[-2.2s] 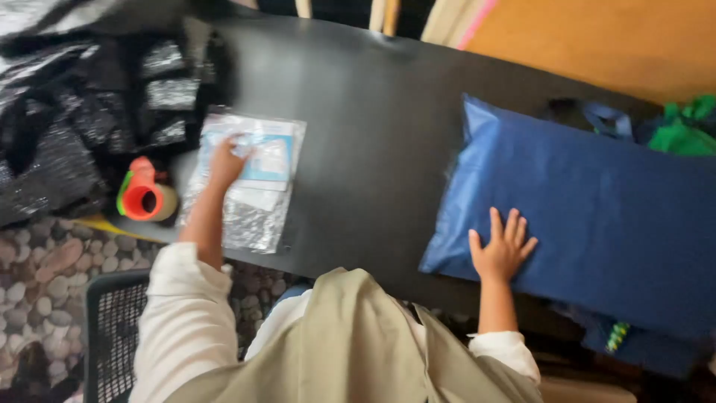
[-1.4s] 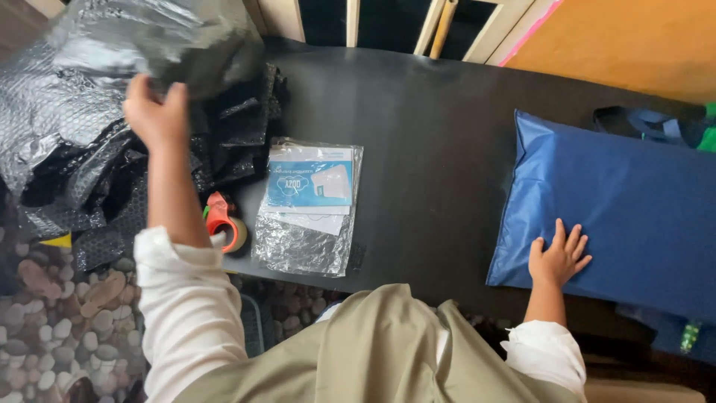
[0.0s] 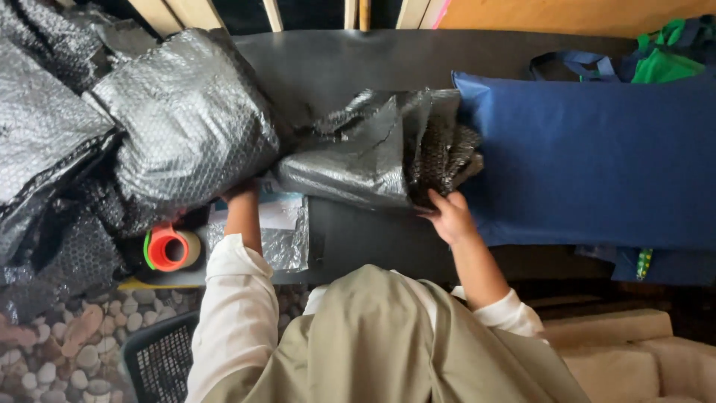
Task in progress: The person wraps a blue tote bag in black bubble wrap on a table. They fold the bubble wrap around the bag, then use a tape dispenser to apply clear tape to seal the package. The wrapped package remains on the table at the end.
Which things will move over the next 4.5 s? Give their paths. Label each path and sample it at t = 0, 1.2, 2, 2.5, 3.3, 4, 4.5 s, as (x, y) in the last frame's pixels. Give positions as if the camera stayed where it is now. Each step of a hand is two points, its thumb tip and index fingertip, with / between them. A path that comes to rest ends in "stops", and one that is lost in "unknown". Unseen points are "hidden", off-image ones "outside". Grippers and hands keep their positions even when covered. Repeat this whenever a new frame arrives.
black bubble wrap sheet: (380, 151) (528, 152) (459, 154) (460, 161) (378, 125) (386, 158) (372, 155)
folded black bubble wrap bundle: (185, 118) (135, 82) (143, 72) (93, 50) (119, 65) stops
left hand: (251, 177)/(244, 168) (242, 141)/(212, 124) (145, 135)/(183, 133) (121, 108)/(163, 116) (291, 205)/(286, 172) (355, 218)/(338, 181) (338, 191)/(317, 170)
right hand: (429, 187)/(429, 182) (541, 217)/(552, 200) (497, 185)/(516, 181) (499, 204)/(511, 191) (443, 179)/(453, 143) (412, 182)/(439, 167) (386, 231)/(385, 225)

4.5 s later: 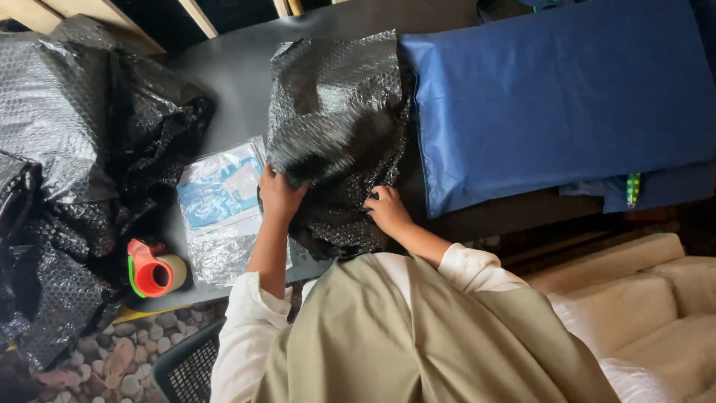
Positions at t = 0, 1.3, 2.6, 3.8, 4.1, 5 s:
blue tote bag: (559, 101) (559, 101) (559, 101) (586, 85) (615, 72) (566, 93)
black bubble wrap sheet: (338, 140) (266, 212) (211, 178) (252, 172) (278, 168) (299, 147)
left hand: (308, 185)/(283, 168) (163, 226)/(98, 226) outside (380, 211)/(364, 171) (414, 228)/(419, 184) (405, 168)/(395, 163)
right hand: (370, 213)/(367, 207) (418, 132)/(416, 124) (388, 170)/(390, 151) (458, 156)/(476, 145) (490, 126)/(501, 133) (612, 112)/(639, 99)

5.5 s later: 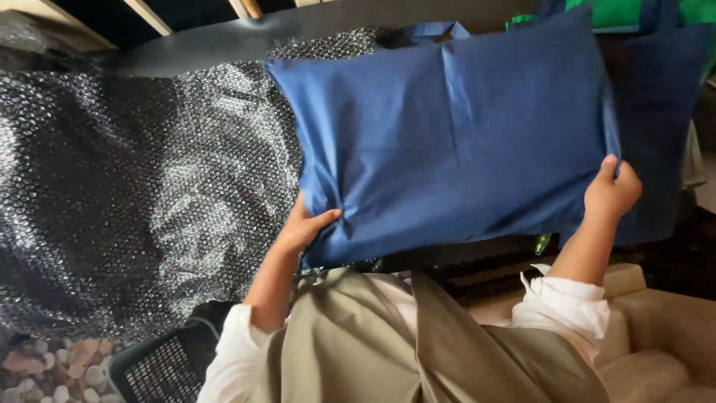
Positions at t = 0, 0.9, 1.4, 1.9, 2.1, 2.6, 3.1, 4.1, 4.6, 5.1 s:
blue tote bag: (447, 140) (216, 187) (267, 176) (276, 165) (277, 164) (283, 170) (288, 165) (285, 172) (290, 168) (304, 178)
black bubble wrap sheet: (162, 196) (2, 221) (55, 225) (136, 215) (136, 210) (509, 153) (527, 132) (503, 98) (57, 269) (57, 269)
left hand: (338, 212)/(318, 180) (107, 238)/(88, 242) (173, 223)/(158, 224) (185, 211)/(168, 215) (182, 214)/(163, 219) (190, 221)/(165, 223) (192, 220)/(163, 226) (195, 224)/(163, 230) (194, 218)/(172, 222) (209, 224)/(188, 222)
right hand: (613, 158)/(609, 179) (389, 182)/(412, 179) (472, 154)/(454, 152) (452, 129)/(453, 121) (437, 131)/(442, 120) (540, 143)/(580, 113) (555, 101)/(592, 85) (553, 60)/(592, 31) (404, 163)/(415, 158) (429, 163)/(438, 163)

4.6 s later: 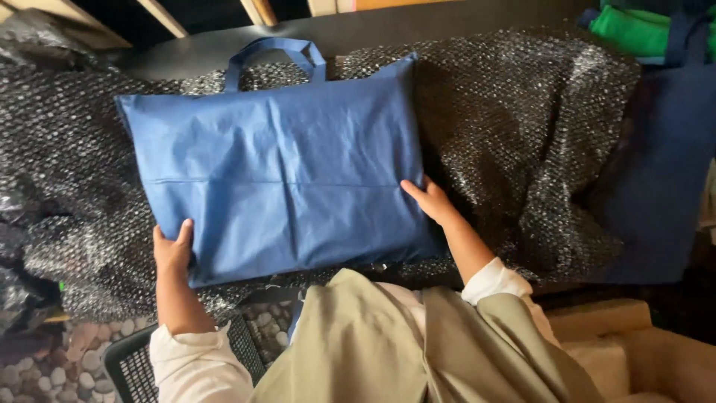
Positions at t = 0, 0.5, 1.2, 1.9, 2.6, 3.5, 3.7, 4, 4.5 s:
blue tote bag: (282, 179) (294, 190) (284, 198) (285, 194) (274, 203) (268, 194) (269, 197) (272, 196) (239, 208)
black bubble wrap sheet: (481, 157) (481, 157) (481, 157) (481, 157) (481, 157) (481, 157) (481, 157) (481, 157) (125, 232)
left hand: (185, 219)/(163, 222) (199, 227)/(179, 223) (253, 297)/(262, 284) (257, 299)/(260, 298) (219, 282)/(212, 282) (181, 250)/(168, 243) (183, 248)/(167, 242) (133, 298)/(99, 315) (125, 294)/(127, 309)
right hand: (399, 181)/(412, 176) (425, 183)/(435, 182) (345, 280)/(348, 269) (355, 272)/(352, 270) (409, 246)/(403, 245) (426, 216)/(425, 225) (424, 220)/(426, 223) (414, 228)/(435, 212) (270, 258)/(254, 227)

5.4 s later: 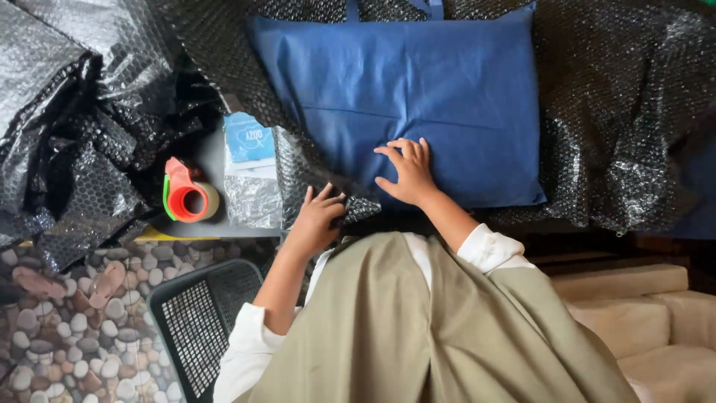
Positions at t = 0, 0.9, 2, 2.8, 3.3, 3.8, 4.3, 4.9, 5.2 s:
black bubble wrap sheet: (280, 140) (332, 139) (340, 77) (356, 75) (376, 76) (656, 120) (653, 125) (488, 111) (465, 102)
left hand: (337, 230)/(342, 216) (329, 101)/(319, 66) (386, 185)/(365, 129) (398, 188)/(378, 132) (392, 187)/(374, 130) (390, 182)/(373, 123) (378, 188)/(369, 122) (371, 135)/(375, 117) (399, 154)/(381, 143)
right hand: (378, 182)/(376, 150) (366, 154)/(373, 156) (369, 8)/(393, 6) (383, 27)/(384, 22) (535, 132)/(550, 122) (611, 182)/(663, 180) (673, 137)/(676, 134) (404, 190)/(377, 164) (389, 204)/(363, 206)

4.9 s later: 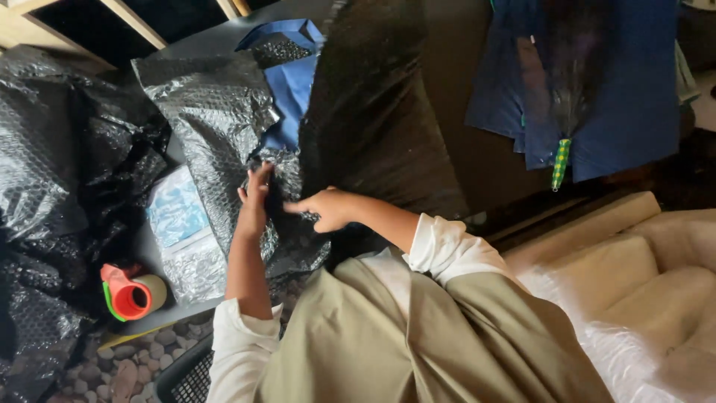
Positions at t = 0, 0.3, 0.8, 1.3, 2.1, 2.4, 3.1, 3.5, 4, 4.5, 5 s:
black bubble wrap sheet: (336, 140) (324, 135) (304, 147) (313, 145) (301, 145) (300, 133) (303, 131) (299, 133) (308, 128) (308, 133) (308, 134)
left hand: (267, 185)/(271, 164) (307, 190)/(290, 184) (281, 190)/(278, 188) (284, 198)/(281, 191) (281, 190)/(274, 192) (280, 191)/(275, 194) (279, 193)/(281, 184) (277, 192)/(281, 178) (271, 184)/(248, 138) (278, 171)/(277, 150) (270, 162)/(274, 148)
right hand: (318, 224)/(285, 208) (319, 237)/(297, 247) (358, 213)/(354, 183) (343, 240)/(348, 236) (334, 258)/(320, 242) (393, 113)/(396, 95) outside (297, 34)/(302, 15) (274, 143)/(264, 131) (251, 155)/(247, 146) (254, 153)/(256, 147)

